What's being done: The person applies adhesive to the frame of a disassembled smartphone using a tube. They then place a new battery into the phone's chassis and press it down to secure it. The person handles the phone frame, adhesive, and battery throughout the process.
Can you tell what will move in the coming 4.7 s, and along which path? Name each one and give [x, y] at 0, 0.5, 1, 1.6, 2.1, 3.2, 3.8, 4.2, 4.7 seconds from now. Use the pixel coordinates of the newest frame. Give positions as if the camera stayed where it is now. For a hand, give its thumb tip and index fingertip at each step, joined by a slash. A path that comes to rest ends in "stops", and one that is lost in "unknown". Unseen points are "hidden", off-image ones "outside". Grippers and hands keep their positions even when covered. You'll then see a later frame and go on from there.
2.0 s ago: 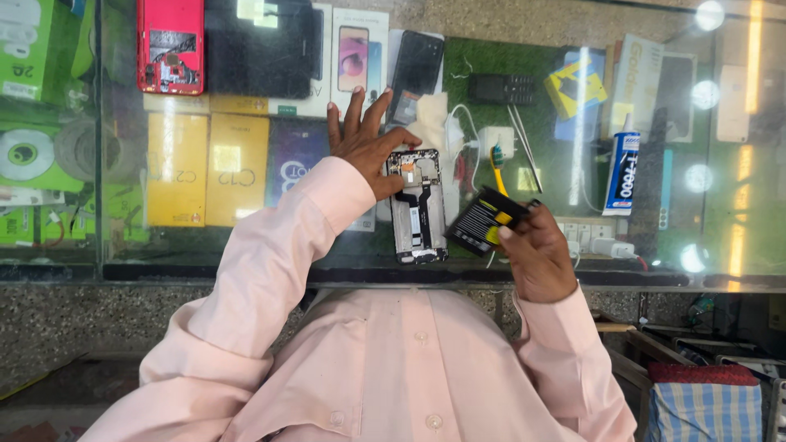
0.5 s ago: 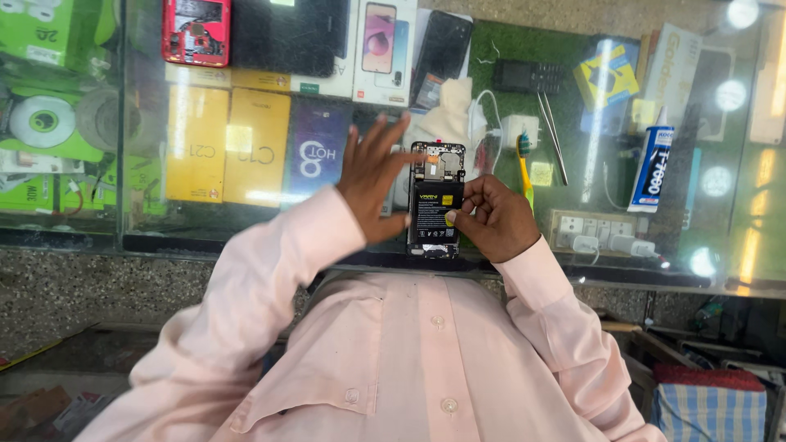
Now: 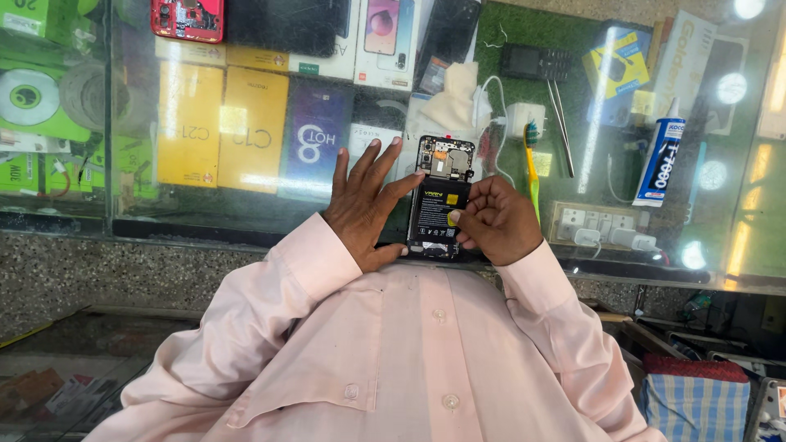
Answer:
disassembled smartphone chassis: [440, 199] [438, 204] [454, 193] [386, 224] [407, 227] [520, 275] [522, 295] [519, 289] [519, 286]
black phone battery with yellow stickers: [438, 212] [437, 215] [452, 205] [383, 237] [403, 245] [520, 302] [522, 320] [516, 317] [518, 311]
left hand: [401, 252]/[420, 175] [398, 257]/[423, 215] [410, 275]/[410, 231] [358, 271]/[370, 265] [396, 275]/[409, 265] [531, 280]/[528, 221] [524, 308]/[545, 304] [518, 306]/[526, 310] [506, 289]/[517, 295]
right hand: [455, 215]/[466, 199] [454, 229]/[475, 200] [470, 200]/[504, 136] [399, 234]/[420, 170] [449, 250]/[441, 218] [540, 305]/[552, 285] [543, 333]/[557, 307] [541, 329]/[544, 303] [539, 322]/[540, 301]

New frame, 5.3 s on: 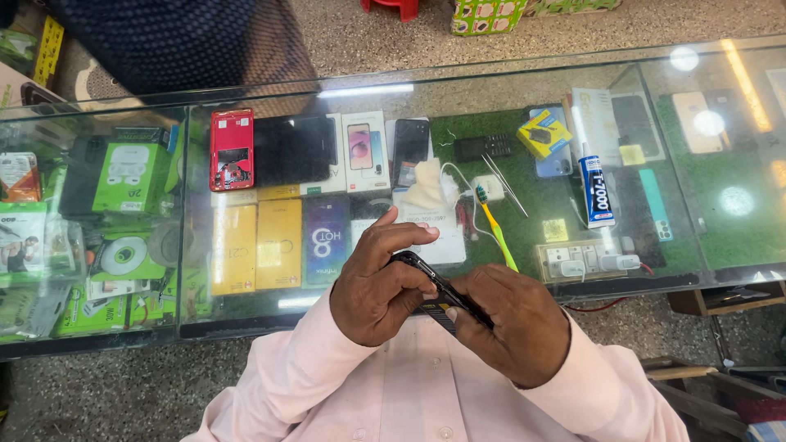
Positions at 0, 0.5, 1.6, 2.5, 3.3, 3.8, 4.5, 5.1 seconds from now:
disassembled smartphone chassis: [440, 290] [438, 292] [415, 272] [410, 276] [424, 281] [424, 288] [422, 292] [419, 287]
black phone battery with yellow stickers: [437, 311] hidden [425, 294] [416, 296] [428, 300] [428, 304] [428, 310] hidden
left hand: [433, 294]/[423, 289] [432, 291]/[426, 261] [421, 285]/[414, 251] [412, 274]/[402, 240] [413, 287]/[418, 277] [415, 283]/[407, 263] [406, 291]/[407, 240] [419, 295]/[406, 273]
right hand: [456, 318]/[454, 294] [451, 316]/[448, 284] [443, 283]/[443, 269] [436, 291]/[429, 265] [440, 309]/[436, 275] [436, 315]/[431, 276] [438, 320]/[429, 282] [459, 292]/[446, 264]

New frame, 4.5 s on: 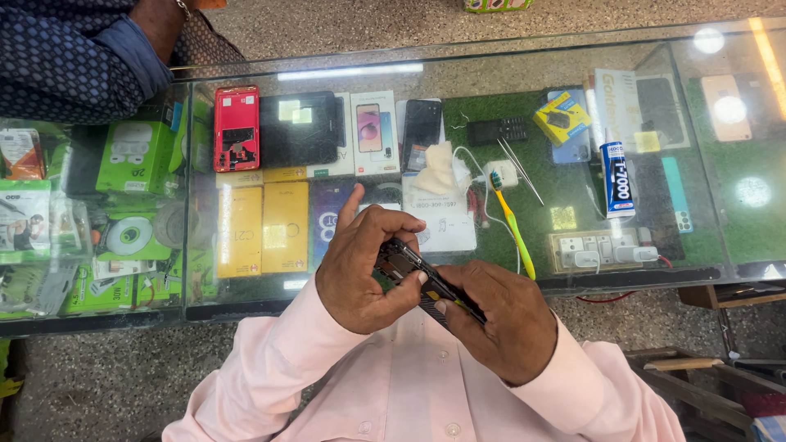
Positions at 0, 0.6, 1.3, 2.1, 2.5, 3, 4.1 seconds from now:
disassembled smartphone chassis: [430, 280] [427, 274] [441, 278] [440, 275] [436, 284] [436, 264] [424, 216]
black phone battery with yellow stickers: [436, 298] hidden hidden hidden hidden hidden [427, 223]
left hand: [414, 278]/[415, 225] [427, 283]/[414, 260] [436, 289]/[429, 269] [433, 284]/[428, 268] [440, 295]/[430, 274] [435, 273]/[427, 258] [415, 193]/[396, 161]
right hand: [446, 308]/[438, 270] [469, 280]/[456, 251] [456, 270]/[463, 250] [453, 277]/[465, 257] [457, 280]/[464, 269] [458, 264]/[454, 242] [439, 252]/[442, 220]

